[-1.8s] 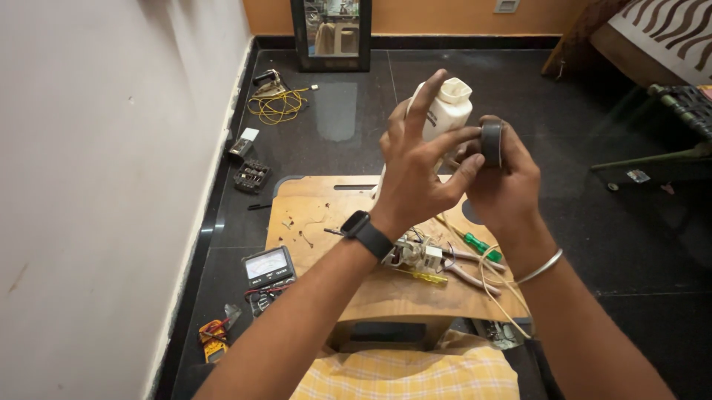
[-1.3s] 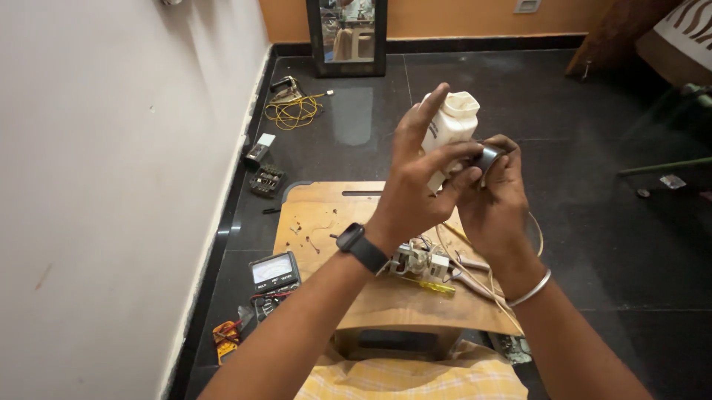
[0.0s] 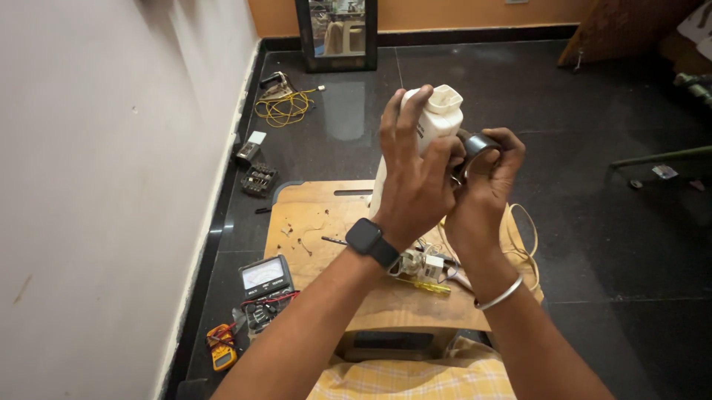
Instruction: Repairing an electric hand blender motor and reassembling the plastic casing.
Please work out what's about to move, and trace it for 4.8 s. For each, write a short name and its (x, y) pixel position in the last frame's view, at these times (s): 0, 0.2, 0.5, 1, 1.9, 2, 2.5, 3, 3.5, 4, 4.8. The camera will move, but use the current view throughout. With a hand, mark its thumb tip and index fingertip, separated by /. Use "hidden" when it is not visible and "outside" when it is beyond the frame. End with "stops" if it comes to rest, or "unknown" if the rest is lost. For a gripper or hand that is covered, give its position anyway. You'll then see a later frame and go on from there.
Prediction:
white plastic appliance casing with motor and cord: (432, 131) (435, 128) (430, 130) (424, 127) (438, 137) (437, 139) (434, 137) (442, 126) (443, 117) (447, 113) (436, 154)
black electrical tape roll: (477, 151) (477, 152) (477, 149) (473, 146) (494, 147) (488, 152) (484, 151) (483, 148) (468, 151) (479, 145) (484, 143)
left hand: (456, 151)/(453, 144) (457, 153)/(457, 140) (457, 155)/(457, 143) (458, 149)/(455, 145) (451, 148)/(431, 106) (452, 147)/(438, 111) (465, 162)/(468, 135) (458, 152)/(450, 144) (435, 132)/(435, 126) (433, 125)/(436, 121) (437, 109)/(425, 86)
right hand: (492, 150)/(485, 133) (495, 151)/(488, 128) (493, 149)/(482, 132) (491, 146)/(474, 134) (526, 135)/(490, 135) (520, 133)/(488, 137) (513, 131)/(494, 134) (509, 126)/(488, 132) (482, 134)/(489, 116) (496, 130)/(487, 115) (503, 128)/(486, 117)

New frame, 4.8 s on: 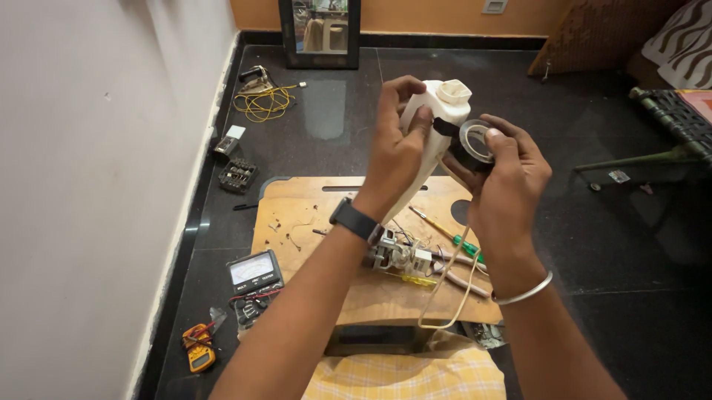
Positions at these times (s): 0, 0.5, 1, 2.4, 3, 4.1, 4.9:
white plastic appliance casing with motor and cord: (428, 153) (413, 167) (416, 168) (407, 169) (405, 174) (406, 174) (435, 119)
black electrical tape roll: (476, 144) (468, 148) (474, 144) (460, 98) hidden (402, 93) (470, 158)
left hand: (431, 110)/(420, 87) (464, 53)/(432, 114) (454, 45)/(437, 112) (441, 105)/(446, 91) (468, 97)/(446, 100) (424, 122)/(407, 129) (477, 144)/(478, 139)
right hand: (494, 131)/(479, 120) (486, 133)/(470, 124) (490, 126)/(475, 123) (494, 93)/(469, 96) (418, 142)/(451, 124) (421, 136)/(458, 125) (438, 130)/(456, 131)

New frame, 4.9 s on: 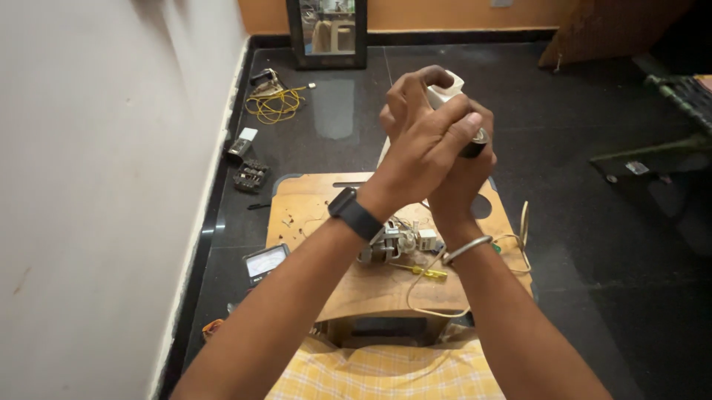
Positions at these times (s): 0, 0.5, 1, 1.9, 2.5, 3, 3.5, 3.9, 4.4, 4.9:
white plastic appliance casing with motor and cord: (436, 102) (394, 199) (396, 157) (403, 154) (401, 156) (406, 155) (404, 154) (406, 155) stops
black electrical tape roll: (473, 140) (467, 139) (459, 134) (455, 134) (453, 135) (465, 129) (464, 129) (469, 126) (472, 129) (494, 108)
left hand: (479, 124)/(481, 120) (475, 109)/(467, 87) (430, 62)/(430, 92) (423, 98)/(421, 89) (440, 110)/(430, 79) (438, 106)/(431, 58) (439, 104)/(428, 63) (411, 90)/(416, 70) (448, 111)/(433, 93) (439, 107)/(437, 94)
right hand: (440, 114)/(459, 114) (440, 125)/(467, 127) (416, 139)/(457, 124) (427, 143)/(459, 135) (428, 146)/(455, 136) (445, 142)/(471, 129) (443, 144)/(470, 131) (448, 141)/(474, 128) (451, 141)/(471, 131) (470, 119)/(490, 116)

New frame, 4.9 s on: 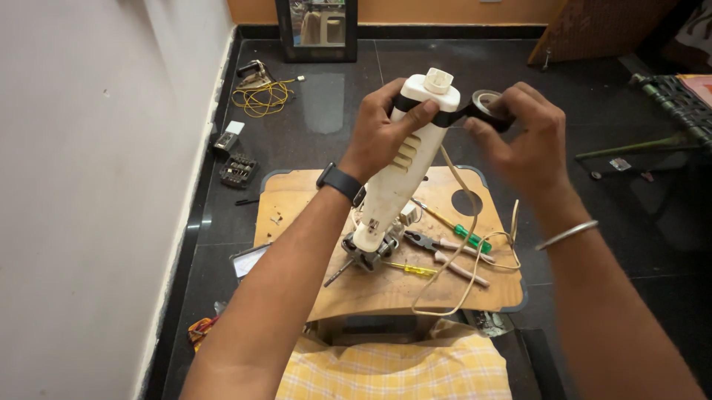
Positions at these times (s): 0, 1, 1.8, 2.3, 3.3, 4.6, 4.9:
white plastic appliance casing with motor and cord: (404, 161) (412, 169) (403, 159) (413, 161) (405, 182) (404, 162) (400, 158)
black electrical tape roll: (491, 110) (450, 85) (415, 71) (397, 87) (429, 117) (450, 134) (475, 132)
left hand: (437, 109)/(433, 96) (429, 96)/(448, 71) (402, 71)/(408, 81) (407, 75)/(391, 92) (426, 114)/(427, 89) (402, 65)/(413, 109) (396, 66)/(409, 108)
right hand: (467, 121)/(487, 118) (468, 103)/(455, 82) (429, 138)/(433, 101) (423, 120)/(444, 104) (433, 123)/(443, 104) (453, 131)/(470, 127) (473, 132)/(496, 130)

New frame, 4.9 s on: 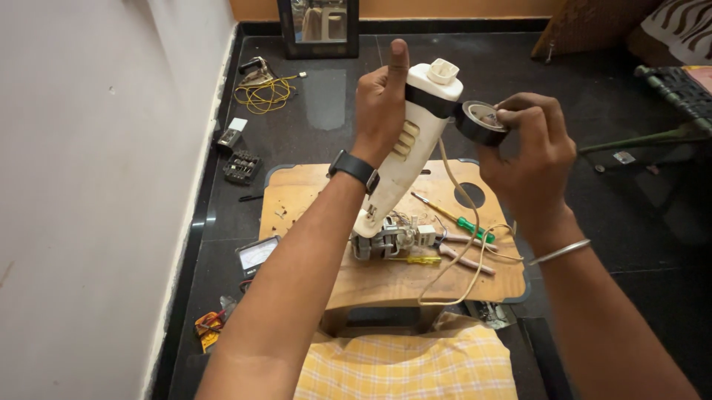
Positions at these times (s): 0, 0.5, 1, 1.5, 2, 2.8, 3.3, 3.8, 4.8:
white plastic appliance casing with motor and cord: (405, 150) (415, 156) (410, 160) (409, 159) (410, 159) (412, 158) (411, 161) (420, 164) (425, 175)
black electrical tape roll: (482, 122) (475, 142) (456, 141) (457, 142) (461, 140) (489, 132) (479, 111) (494, 139) (544, 199)
left hand: (401, 55)/(414, 99) (439, 98)/(434, 83) (429, 88)/(429, 76) (428, 88)/(422, 74) (452, 109)/(428, 78) (458, 120)/(456, 80) (461, 122)/(459, 85) (471, 131)/(475, 98) (484, 144)/(493, 112)
right hand: (480, 122)/(503, 120) (467, 145)/(487, 145) (451, 147)/(471, 142) (453, 148)/(471, 143) (456, 146)/(474, 138) (449, 142)/(474, 128) (471, 128)/(482, 106) (499, 155)/(485, 147) (581, 200)/(544, 200)

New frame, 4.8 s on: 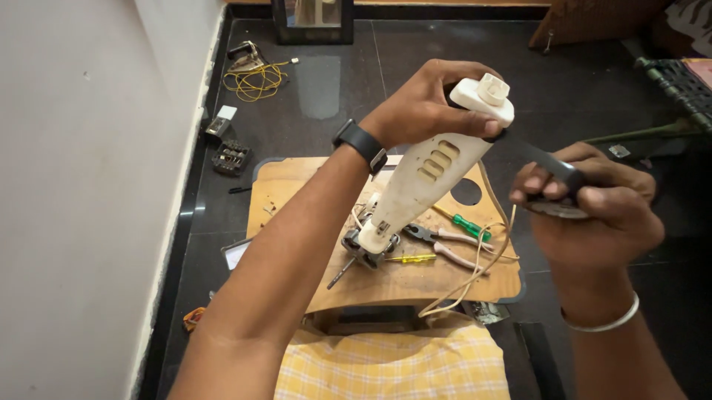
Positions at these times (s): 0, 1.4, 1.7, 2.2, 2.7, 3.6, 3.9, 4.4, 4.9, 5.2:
white plastic appliance casing with motor and cord: (432, 167) (411, 145) (409, 139) (395, 134) (396, 136) (397, 139) (403, 139) (398, 138) stops
black electrical tape roll: (558, 193) (517, 108) (505, 64) (523, 97) (468, 93) (455, 111) (479, 106) (483, 159) (489, 168) (522, 108)
left hand: (496, 134)/(505, 100) (452, 94)/(450, 63) (449, 93)/(447, 58) (430, 81)/(426, 53) (428, 83)/(425, 49) (437, 87)/(434, 56) (443, 91)/(439, 61) (441, 76)/(419, 35) (435, 60)/(416, 46) (446, 30)/(421, 39)
right hand: (599, 195)/(559, 195) (503, 99)/(501, 99) (460, 62)/(475, 59) (501, 80)/(523, 80) (444, 72)/(463, 67) (446, 75)/(456, 81) (460, 85)/(474, 84) (448, 164)/(462, 133) (464, 165)/(468, 143) (493, 103)/(497, 91)

